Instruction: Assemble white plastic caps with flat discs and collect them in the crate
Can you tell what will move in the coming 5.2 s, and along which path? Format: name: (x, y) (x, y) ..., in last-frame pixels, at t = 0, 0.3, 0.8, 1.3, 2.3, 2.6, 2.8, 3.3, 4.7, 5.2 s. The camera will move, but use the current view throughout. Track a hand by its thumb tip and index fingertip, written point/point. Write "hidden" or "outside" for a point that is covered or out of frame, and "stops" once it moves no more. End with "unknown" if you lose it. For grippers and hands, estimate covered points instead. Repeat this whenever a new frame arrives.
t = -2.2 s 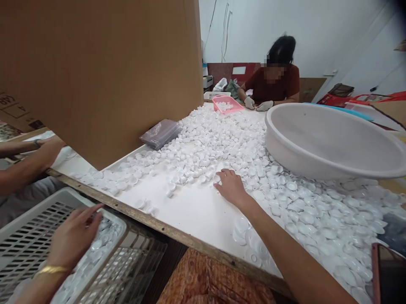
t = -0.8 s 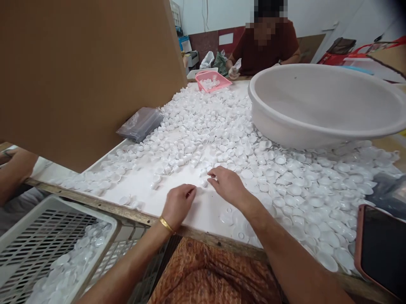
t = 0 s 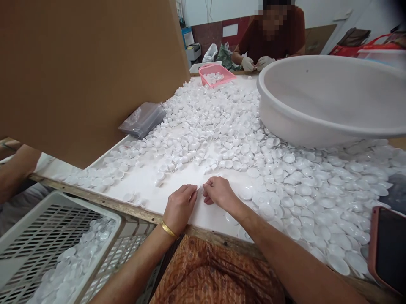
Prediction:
round white plastic cap: (200, 190) (202, 190) (199, 188) (200, 189) hidden hidden hidden (186, 210) stops
round white plastic cap: hidden hidden hidden hidden hidden (215, 187) (214, 191) (214, 189) (208, 202) (208, 202)
left hand: (196, 193)/(201, 189) (199, 196)/(204, 191) (198, 194)/(202, 190) (194, 198)/(201, 189) (219, 185)/(220, 186) (209, 184)/(212, 182) (211, 187)/(212, 185) (215, 189)/(210, 186) (206, 173)/(206, 168) (210, 184)/(213, 178)
right hand: (202, 186)/(204, 189) (204, 185)/(204, 187) (201, 184)/(203, 189) (200, 184)/(200, 184) (248, 181)/(246, 183) (218, 184)/(218, 182) (217, 186)/(218, 185) (215, 186)/(216, 184) (230, 193)/(224, 185) (243, 213)/(240, 208)

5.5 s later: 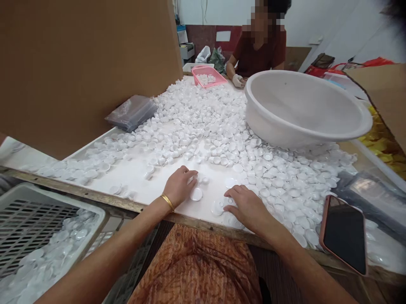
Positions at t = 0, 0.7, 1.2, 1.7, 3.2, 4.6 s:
round white plastic cap: hidden (214, 176) (206, 180) (207, 181) (202, 206) (202, 206)
left hand: (193, 178)/(196, 174) (206, 175)/(208, 175) (205, 175)/(201, 177) (208, 178)/(202, 175) (185, 180)/(186, 184) (150, 180)/(149, 176)
right hand: (230, 204)/(228, 200) (220, 174)/(219, 175) (210, 177)/(210, 176) (209, 177)/(210, 177) (190, 191)/(190, 181) (197, 195)/(197, 186)

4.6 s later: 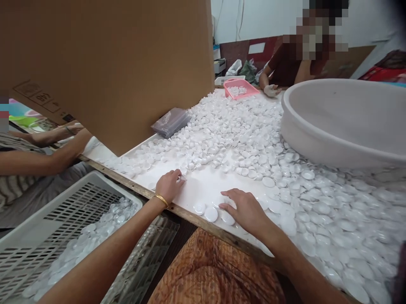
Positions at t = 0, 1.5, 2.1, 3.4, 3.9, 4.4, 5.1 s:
left hand: (181, 181)/(180, 177) (214, 165)/(215, 164) (221, 170)/(223, 169) (223, 165)/(223, 167) (227, 160)/(226, 157) (241, 162)/(241, 158) (224, 150)/(227, 152)
right hand: (224, 202)/(223, 193) (245, 174)/(243, 176) (248, 176)/(244, 178) (247, 173)/(245, 175) (249, 170)/(248, 172) (251, 173)/(250, 177) (250, 175)/(249, 178)

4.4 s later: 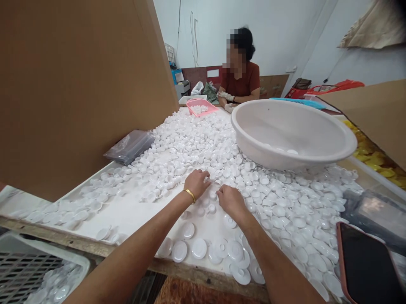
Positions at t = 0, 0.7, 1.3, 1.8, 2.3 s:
left hand: (208, 181)/(208, 177) (189, 172)/(193, 173) (179, 189)/(182, 187) (187, 177)/(189, 175) (182, 179)/(187, 174)

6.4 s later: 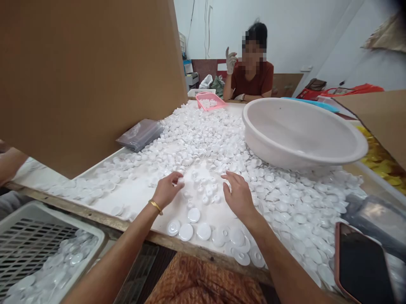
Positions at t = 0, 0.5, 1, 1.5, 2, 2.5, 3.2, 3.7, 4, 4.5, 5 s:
left hand: (182, 182)/(183, 177) (174, 197)/(176, 190) (174, 178)/(179, 174) (172, 177)/(173, 175) (153, 192)/(151, 188) (167, 207)/(167, 217) (159, 193)/(162, 190) (170, 191)/(170, 193) (174, 171)/(173, 166) (177, 173)/(179, 169) (169, 179)/(173, 178)
right hand: (224, 186)/(219, 179) (244, 155)/(249, 120) (199, 186)/(189, 174) (212, 188)/(206, 183) (209, 192)/(203, 187) (209, 193)/(203, 188) (211, 192)/(205, 187) (211, 191)/(206, 188) stops

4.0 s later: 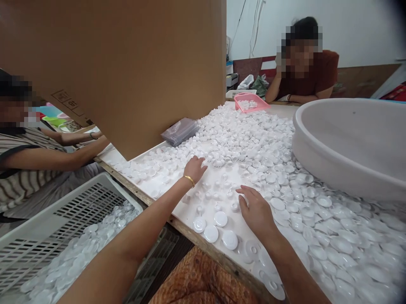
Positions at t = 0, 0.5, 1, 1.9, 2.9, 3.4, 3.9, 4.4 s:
left hand: (205, 168)/(205, 163) (207, 170)/(209, 167) (200, 174)/(203, 174) (183, 196)/(188, 194) (242, 206)/(243, 209) (246, 217)/(244, 218) (249, 240)/(246, 235) (257, 249)/(255, 249)
right hand: (243, 196)/(237, 191) (246, 195)/(239, 190) (245, 196)/(239, 191) (279, 234)/(272, 221) (250, 202)/(248, 200) (252, 204)/(251, 204) (265, 243)/(261, 226) (270, 248)/(266, 247)

